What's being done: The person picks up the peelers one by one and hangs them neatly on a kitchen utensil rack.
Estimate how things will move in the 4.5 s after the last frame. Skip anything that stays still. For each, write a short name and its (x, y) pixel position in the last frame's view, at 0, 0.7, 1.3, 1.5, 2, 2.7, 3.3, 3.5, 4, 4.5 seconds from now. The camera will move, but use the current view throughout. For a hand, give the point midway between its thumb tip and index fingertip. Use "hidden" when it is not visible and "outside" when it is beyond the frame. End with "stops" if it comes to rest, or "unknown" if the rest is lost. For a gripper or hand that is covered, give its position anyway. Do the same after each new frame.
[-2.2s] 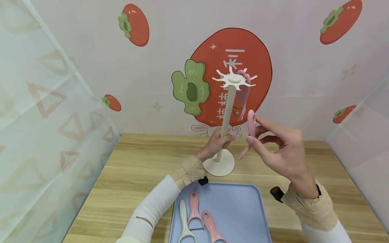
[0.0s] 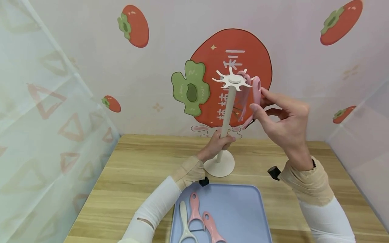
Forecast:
pink peeler: (256, 102) (250, 102) (249, 102) (248, 102) stops
left hand: (228, 142) (227, 143) (228, 142) (228, 142) (229, 141) (228, 143) (227, 143) (222, 141) (211, 147) (204, 163)
right hand: (256, 99) (250, 99) (249, 99) (248, 100) (246, 101) (251, 107) (247, 128) (237, 131) (219, 131) (214, 135)

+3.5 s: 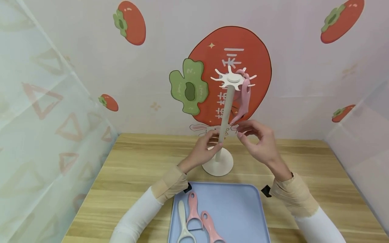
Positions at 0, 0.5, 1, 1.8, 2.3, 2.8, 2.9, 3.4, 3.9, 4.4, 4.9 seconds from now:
white peeler: (184, 227) (184, 227) (184, 227) (184, 227) (184, 227) (184, 229) (184, 230) (182, 233) (183, 231) (185, 216) (188, 186)
left hand: (221, 140) (210, 146) (202, 162) (190, 184) (183, 209) (180, 225) (181, 226) (181, 230) (181, 231) (183, 218) (185, 190)
right hand: (236, 130) (217, 130) (212, 135) stops

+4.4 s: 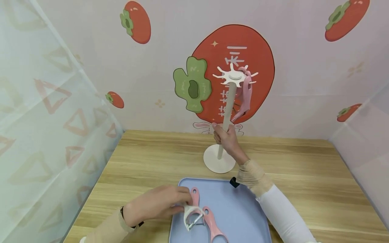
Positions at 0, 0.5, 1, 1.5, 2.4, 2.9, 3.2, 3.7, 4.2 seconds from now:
white peeler: (187, 210) (190, 181) (191, 159) (192, 142) (194, 114) (196, 99) (197, 94) (198, 88) (203, 84)
left hand: (184, 212) (187, 185) (191, 162) (190, 144) (193, 116) (196, 101) (197, 96) (198, 90) (203, 86)

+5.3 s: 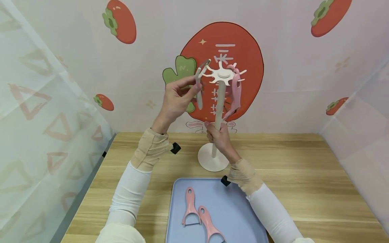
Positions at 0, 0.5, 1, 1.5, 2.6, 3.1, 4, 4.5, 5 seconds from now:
white peeler: (198, 81) (202, 82) (204, 82) (207, 83) (209, 88) stops
left hand: (198, 83) (202, 83) (204, 83) (206, 84) (204, 91) (201, 103) (195, 146) (195, 162) (191, 176)

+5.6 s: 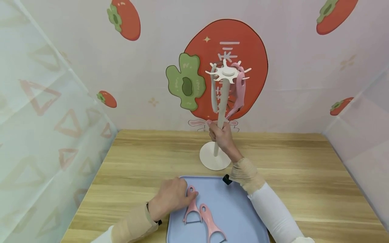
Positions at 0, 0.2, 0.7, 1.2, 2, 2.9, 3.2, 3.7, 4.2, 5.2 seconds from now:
pink peeler: (192, 205) (193, 204) (193, 204) (191, 204) (190, 203) (188, 194) (190, 185) (191, 168) (194, 155) (191, 126)
left hand: (186, 196) (187, 199) (189, 200) (186, 204) (185, 206) (190, 192) (193, 182) (192, 167) (194, 154) (190, 124)

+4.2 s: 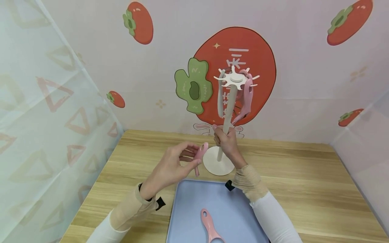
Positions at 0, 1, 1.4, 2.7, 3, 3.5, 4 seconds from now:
pink peeler: (198, 158) (197, 129) (198, 120) (198, 97) (200, 96) (204, 95) (207, 95)
left hand: (198, 157) (196, 127) (196, 117) (196, 93) (197, 93) (202, 92) (205, 91)

